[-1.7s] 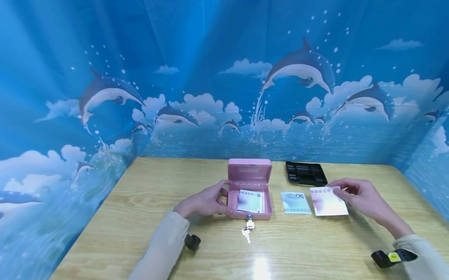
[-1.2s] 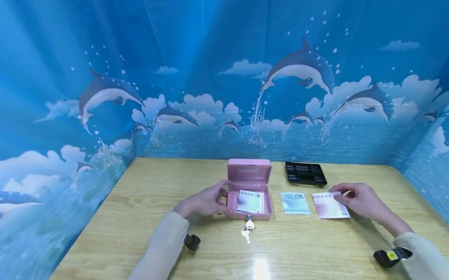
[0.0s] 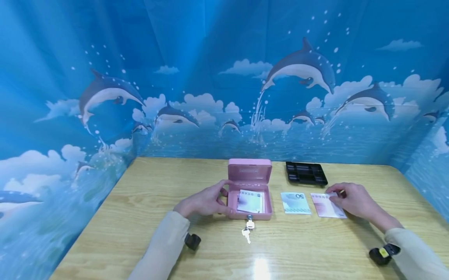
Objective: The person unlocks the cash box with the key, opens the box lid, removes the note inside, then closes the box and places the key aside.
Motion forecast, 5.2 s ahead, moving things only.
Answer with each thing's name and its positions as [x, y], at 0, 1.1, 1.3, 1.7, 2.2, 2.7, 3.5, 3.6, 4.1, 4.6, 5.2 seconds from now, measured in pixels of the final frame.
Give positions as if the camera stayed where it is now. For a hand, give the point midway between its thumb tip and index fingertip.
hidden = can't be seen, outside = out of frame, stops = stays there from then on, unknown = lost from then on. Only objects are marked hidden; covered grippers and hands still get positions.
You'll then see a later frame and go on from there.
purple and white 5 banknote: [250, 201] [250, 201] [250, 201] [250, 201] [250, 201] [250, 201] [250, 202] [250, 201] [253, 200] [252, 202] [258, 196]
right hand: [328, 197] [306, 190] [298, 190] [282, 193] [265, 197] [254, 199] [252, 195] [253, 195] [256, 195] [254, 197] [263, 190]

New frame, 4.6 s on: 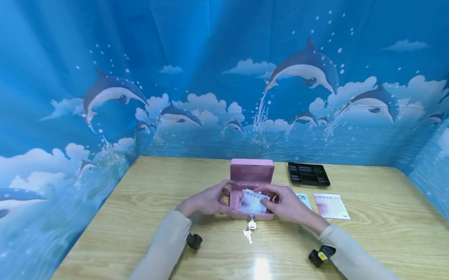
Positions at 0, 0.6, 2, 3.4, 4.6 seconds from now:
purple and white 5 banknote: [254, 202] [261, 196] [288, 194] [331, 195] [355, 201]
right hand: [256, 198] [265, 190] [292, 185] [336, 183] [357, 189]

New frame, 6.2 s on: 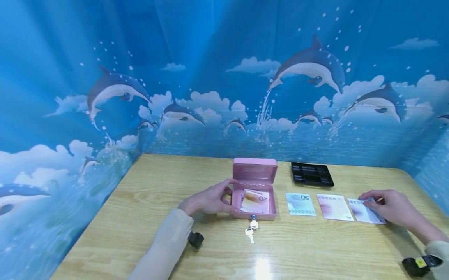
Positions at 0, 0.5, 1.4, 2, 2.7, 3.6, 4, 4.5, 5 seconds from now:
right hand: [363, 201] [364, 201] [358, 191] [330, 192] [307, 195] [273, 196] [266, 198] [260, 200] [259, 199]

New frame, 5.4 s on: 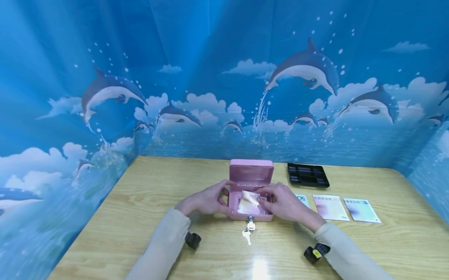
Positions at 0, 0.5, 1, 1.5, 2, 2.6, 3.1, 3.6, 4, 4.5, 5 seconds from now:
orange-brown 20 banknote: [252, 203] [252, 202] [253, 203] [252, 203] [256, 201] [267, 196] [284, 197] [304, 199] [323, 196] [340, 196] [364, 199]
right hand: [257, 199] [257, 201] [256, 203] [255, 202] [260, 195] [272, 189] [289, 188] [308, 188] [329, 185] [347, 185] [369, 188]

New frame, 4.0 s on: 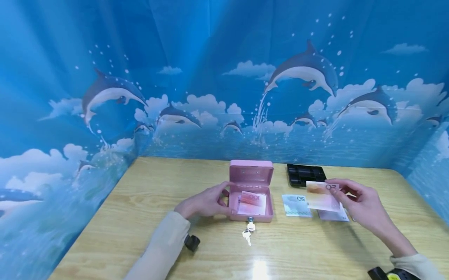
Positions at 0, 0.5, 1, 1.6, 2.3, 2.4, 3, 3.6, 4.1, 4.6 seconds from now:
orange-brown 20 banknote: [323, 196] [340, 196] [363, 199] [378, 203] [391, 209] [391, 209] [391, 212] stops
right hand: [328, 185] [346, 185] [369, 188] [382, 191] [395, 197] [397, 198] [393, 201] [392, 204] [384, 195] [360, 191]

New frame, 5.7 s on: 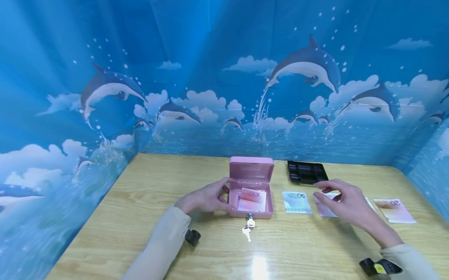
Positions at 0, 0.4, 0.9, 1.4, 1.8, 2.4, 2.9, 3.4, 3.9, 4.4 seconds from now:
red 100 banknote: [252, 200] [252, 200] [252, 200] [252, 200] [252, 200] [252, 199] [252, 201] [255, 200] [260, 195] [274, 199]
right hand: [314, 190] [298, 190] [279, 192] [262, 197] [255, 196] [254, 193] [254, 196] [257, 194] [263, 186] [276, 188]

